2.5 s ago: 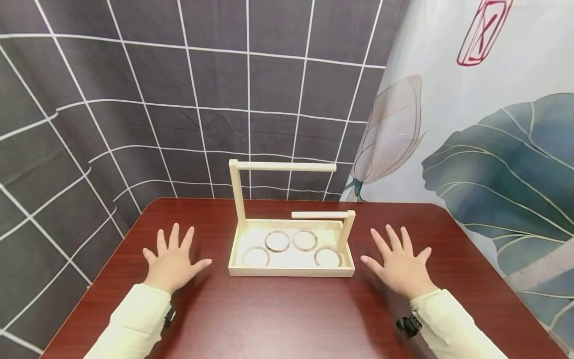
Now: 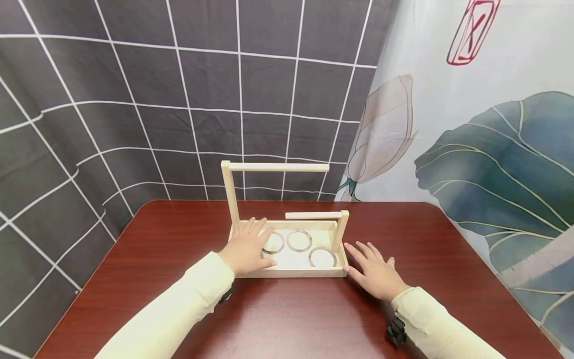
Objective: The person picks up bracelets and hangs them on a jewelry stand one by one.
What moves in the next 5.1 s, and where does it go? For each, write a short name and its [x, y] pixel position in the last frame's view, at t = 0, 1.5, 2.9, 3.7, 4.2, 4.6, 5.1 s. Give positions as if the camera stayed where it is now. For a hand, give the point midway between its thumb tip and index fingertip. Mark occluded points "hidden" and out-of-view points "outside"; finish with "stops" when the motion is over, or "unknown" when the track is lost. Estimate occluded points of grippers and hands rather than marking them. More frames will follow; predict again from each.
left hand: [277, 245] [308, 244] [326, 259] [329, 262] [327, 263] stops

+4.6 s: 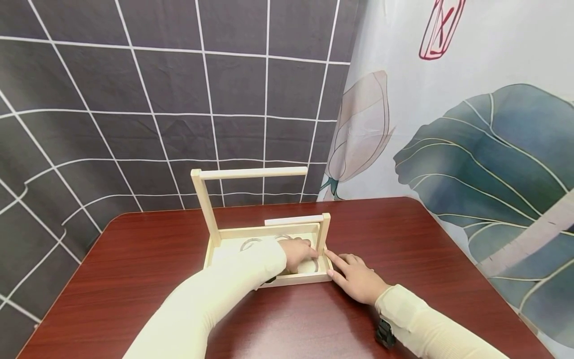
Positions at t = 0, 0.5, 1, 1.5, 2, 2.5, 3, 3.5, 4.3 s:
translucent pale pink bangle: [306, 263] [302, 261] [296, 258] [287, 254] [274, 249] [263, 244] [255, 236] [247, 229] [250, 223]
left hand: [309, 267] [308, 266] [301, 262] [292, 257] [280, 252] [268, 246] [261, 240] [252, 232] [257, 226]

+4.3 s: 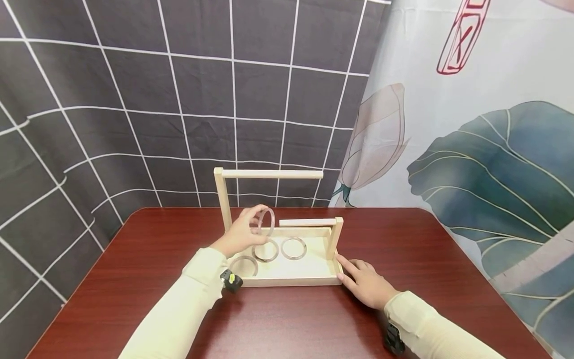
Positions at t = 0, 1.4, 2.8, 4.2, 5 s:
translucent pale pink bangle: [265, 222] [287, 222] [303, 225] [321, 227] [327, 227]
left hand: [272, 225] [291, 221] [307, 226] [325, 227] [331, 226]

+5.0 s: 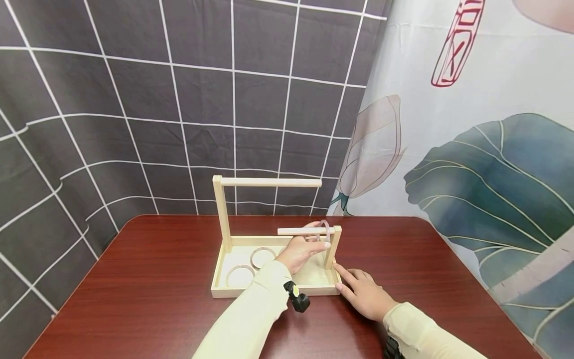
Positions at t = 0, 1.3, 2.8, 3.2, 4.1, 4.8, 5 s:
left hand: [329, 234] [336, 237] [336, 237] [329, 241] [315, 249] [304, 260] [304, 254]

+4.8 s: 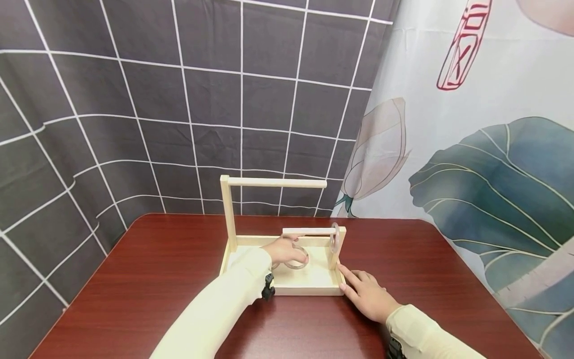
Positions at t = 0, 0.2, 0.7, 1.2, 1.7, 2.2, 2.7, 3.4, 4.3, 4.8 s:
translucent pale pink bangle: [296, 257] [296, 257] [296, 257] [297, 257] [296, 257] [297, 257] [298, 259] [299, 261] [291, 254] [280, 246]
left hand: [309, 260] [308, 254] [309, 253] [307, 258] [305, 260] [304, 261] [306, 265] [304, 267] [295, 257] [282, 252]

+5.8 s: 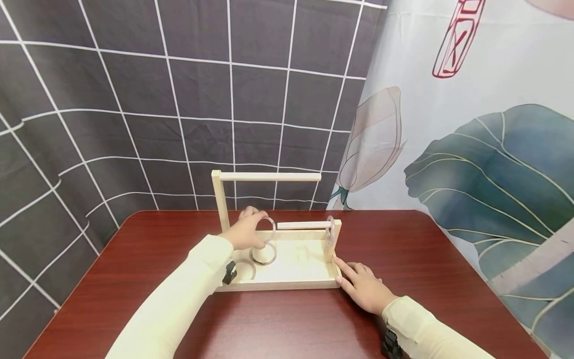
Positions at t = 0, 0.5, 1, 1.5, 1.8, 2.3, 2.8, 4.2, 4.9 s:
translucent pale pink bangle: [264, 229] [262, 229] [258, 228] [259, 227] [264, 227] [273, 228] [278, 227] [294, 228] [302, 229]
left hand: [268, 231] [268, 232] [265, 232] [268, 231] [272, 230] [281, 228] [282, 226] [298, 228] [307, 228]

